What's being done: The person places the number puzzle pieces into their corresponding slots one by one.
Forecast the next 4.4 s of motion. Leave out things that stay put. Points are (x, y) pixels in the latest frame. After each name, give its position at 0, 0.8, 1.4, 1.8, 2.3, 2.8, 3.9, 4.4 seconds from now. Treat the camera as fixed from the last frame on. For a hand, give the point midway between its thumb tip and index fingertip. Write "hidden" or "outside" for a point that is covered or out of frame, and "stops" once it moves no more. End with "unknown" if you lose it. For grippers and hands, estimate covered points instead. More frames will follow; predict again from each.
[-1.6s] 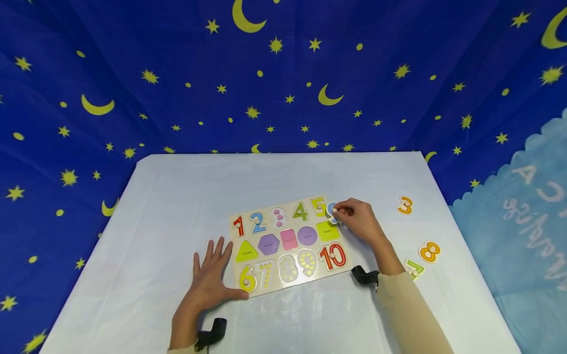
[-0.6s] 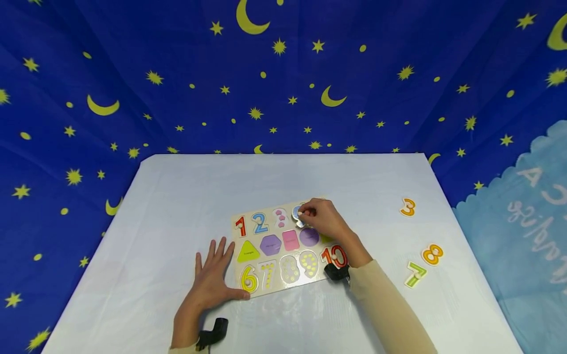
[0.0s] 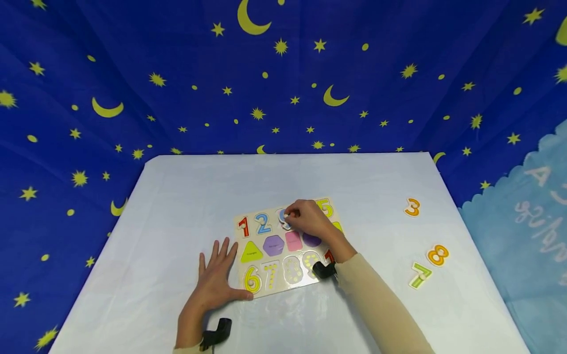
blue number 9 puzzle piece: (285, 219) (283, 218) (288, 219) (298, 229) (305, 242) (310, 258) (310, 262) (311, 264)
right hand: (284, 217) (281, 216) (288, 218) (298, 228) (304, 241) (310, 259) (310, 263) (341, 244)

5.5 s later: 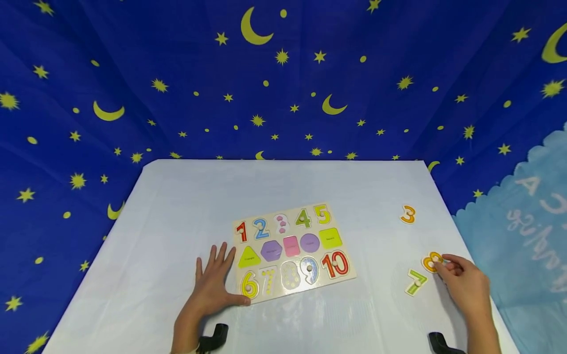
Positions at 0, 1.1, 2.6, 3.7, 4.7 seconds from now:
orange number 8 puzzle piece: (432, 262) (431, 261) (379, 246) (337, 251) (291, 271)
right hand: (438, 261) (433, 258) (381, 245) (338, 251) (290, 271)

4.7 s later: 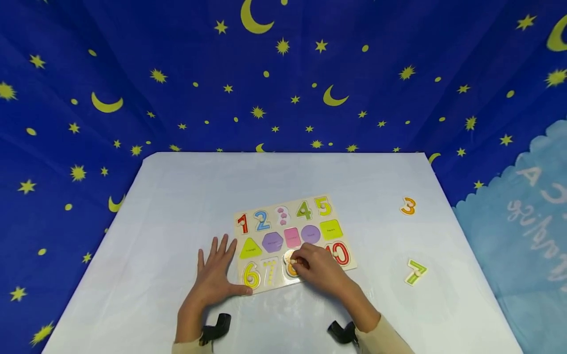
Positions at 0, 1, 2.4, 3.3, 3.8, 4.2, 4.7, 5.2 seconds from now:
right hand: (291, 263) (289, 266) (357, 228) (384, 213) (398, 208) (408, 204) stops

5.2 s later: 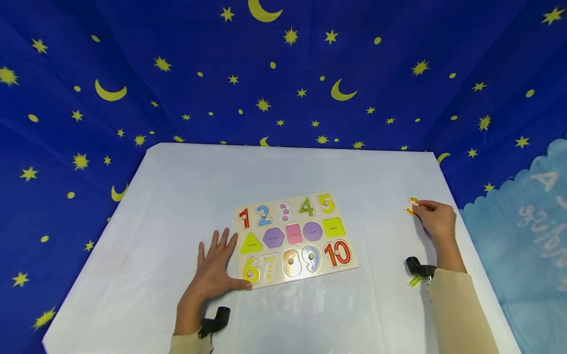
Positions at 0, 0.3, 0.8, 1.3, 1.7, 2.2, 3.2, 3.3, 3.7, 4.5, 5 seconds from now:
orange number 3 puzzle piece: (413, 206) (410, 207) (400, 206) (379, 205) (364, 204) (345, 204) (316, 205) (312, 206) (300, 208) (283, 210) (283, 211)
right hand: (415, 205) (414, 205) (402, 205) (382, 202) (365, 201) (346, 202) (316, 203) (313, 204) (300, 206) (282, 209) (281, 210)

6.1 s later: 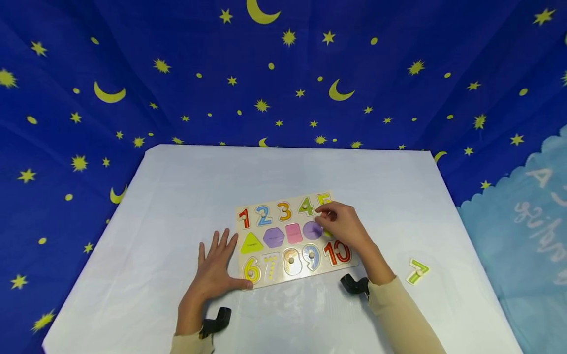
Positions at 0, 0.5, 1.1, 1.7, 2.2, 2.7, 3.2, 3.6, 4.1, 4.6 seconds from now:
green number 7 puzzle piece: (417, 271) (417, 271) (417, 271) (417, 271) (417, 271) (417, 271) (415, 269) (419, 271) (404, 269) (383, 261)
right hand: (314, 216) (327, 222) (348, 241) (371, 250) (406, 263) (418, 273) (418, 273) (421, 272) (407, 269) (384, 260)

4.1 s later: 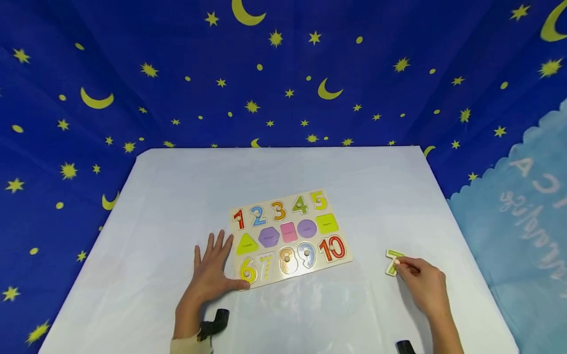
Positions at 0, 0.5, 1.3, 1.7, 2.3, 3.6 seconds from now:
green number 7 puzzle piece: (393, 263) (373, 255) (330, 252) (312, 254) (281, 259) (265, 266)
right hand: (398, 262) (376, 254) (332, 253) (315, 254) (284, 258) (266, 264)

